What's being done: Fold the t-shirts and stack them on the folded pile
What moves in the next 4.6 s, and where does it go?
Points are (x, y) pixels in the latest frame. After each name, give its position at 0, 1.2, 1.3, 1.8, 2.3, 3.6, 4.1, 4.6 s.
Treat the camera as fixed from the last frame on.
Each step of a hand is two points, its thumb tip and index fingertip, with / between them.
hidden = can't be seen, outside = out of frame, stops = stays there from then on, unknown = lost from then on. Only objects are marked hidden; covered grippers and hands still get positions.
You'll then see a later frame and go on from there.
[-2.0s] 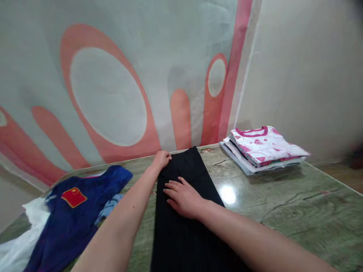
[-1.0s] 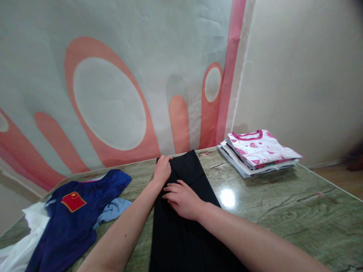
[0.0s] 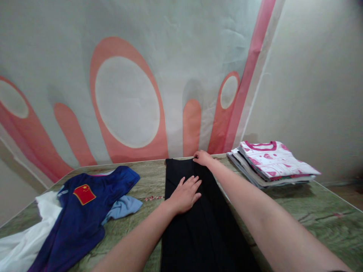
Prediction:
black t-shirt with colorful print: (199, 219) (205, 254) (206, 256) outside outside (200, 229) stops
left hand: (200, 195)/(203, 183) outside/(204, 224) outside/(211, 252) outside outside outside outside outside
right hand: (194, 159)/(195, 157) (223, 271)/(209, 233) outside/(214, 256) outside outside outside/(218, 253) outside outside

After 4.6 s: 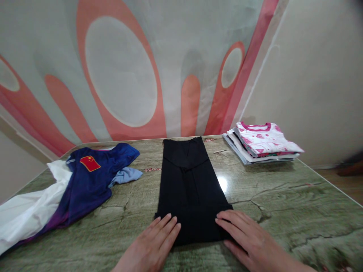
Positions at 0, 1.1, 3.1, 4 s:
black t-shirt with colorful print: (190, 190) (193, 211) (192, 207) (189, 223)
left hand: (157, 249)/(181, 228) (138, 257)/(161, 238) (158, 268)/(184, 249) outside
right hand: (232, 241)/(216, 224) (259, 264)/(240, 250) (243, 264)/(216, 239) (255, 260)/(238, 248)

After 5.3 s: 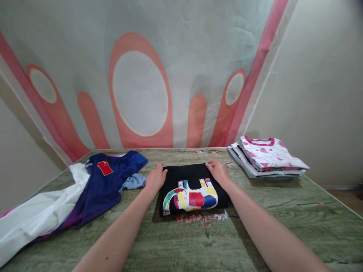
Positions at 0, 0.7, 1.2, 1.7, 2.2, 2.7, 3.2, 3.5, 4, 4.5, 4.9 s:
black t-shirt with colorful print: (192, 189) (189, 191) (190, 194) (179, 194) (182, 185) (182, 186) (184, 186) (194, 205) (198, 206) stops
left hand: (165, 170)/(161, 164) (188, 183)/(183, 169) (186, 188)/(183, 173) (199, 174)/(198, 170) (176, 216)/(179, 199) (160, 220)/(174, 206) (158, 212)/(167, 200) (159, 177)/(160, 166) (177, 178)/(175, 173) (174, 175)/(173, 176) (200, 196)/(199, 186)
right hand: (210, 164)/(210, 164) (192, 180)/(194, 167) (193, 182)/(195, 170) (199, 203)/(200, 203) (225, 194)/(211, 189) (221, 191)/(208, 188) (220, 188)/(212, 184) (233, 166)/(224, 162) (216, 172)/(216, 176) (216, 174)/(216, 174) (202, 183)/(195, 181)

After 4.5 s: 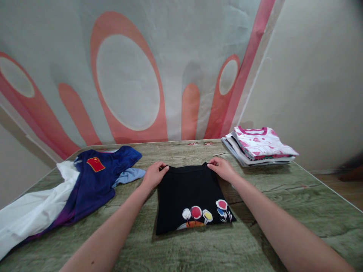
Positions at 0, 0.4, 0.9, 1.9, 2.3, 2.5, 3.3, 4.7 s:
black t-shirt with colorful print: (192, 198) (192, 198) (194, 194) (187, 198) (190, 198) (191, 200) (190, 199) (188, 190)
left hand: (168, 168)/(167, 169) (193, 186)/(193, 177) (202, 204)/(212, 198) (179, 184)/(183, 177) (169, 168)/(171, 165) (171, 170)/(172, 169) (189, 178)/(188, 166) (169, 167)/(166, 165)
right hand: (209, 166)/(210, 165) (195, 174)/(188, 173) (197, 173)/(189, 174) (193, 187)/(189, 176) (203, 165)/(198, 164) (198, 168)/(194, 166) (191, 176)/(187, 166) (207, 163)/(207, 162)

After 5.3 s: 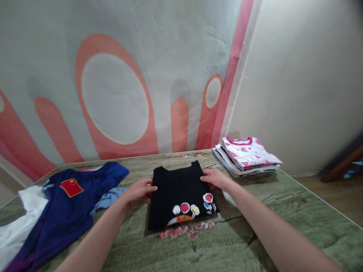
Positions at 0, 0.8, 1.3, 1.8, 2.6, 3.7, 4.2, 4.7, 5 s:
black t-shirt with colorful print: (180, 195) (181, 189) (182, 188) (186, 189) (255, 136) (248, 151) stops
navy and pink jersey with red flag: (70, 208) (70, 208) (70, 208) (70, 208) (70, 208) (70, 208) (70, 208) (70, 208) outside
left hand: (160, 187)/(157, 188) (163, 180)/(161, 181) (163, 179)/(161, 180) (168, 177)/(166, 178) (234, 130)/(233, 130) (200, 204)/(203, 203) (43, 200)/(39, 193) (30, 193)/(32, 194) (146, 199)/(148, 201)
right hand: (200, 179)/(203, 181) (200, 172)/(203, 178) (201, 170)/(203, 176) (204, 167)/(205, 172) (269, 127)/(268, 131) (248, 144)/(243, 141) (192, 195)/(187, 189) stops

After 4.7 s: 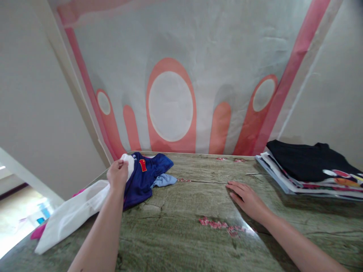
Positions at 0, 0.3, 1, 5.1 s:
white t-shirt: (79, 208) (130, 190) (184, 194) (225, 220)
navy and pink jersey with red flag: (141, 180) (125, 207) (119, 197) (119, 197)
left hand: (128, 161)/(128, 162) (194, 184)/(194, 186) unknown
right hand: (233, 194)/(226, 187) (233, 194)/(226, 188) (241, 182)/(231, 178) unknown

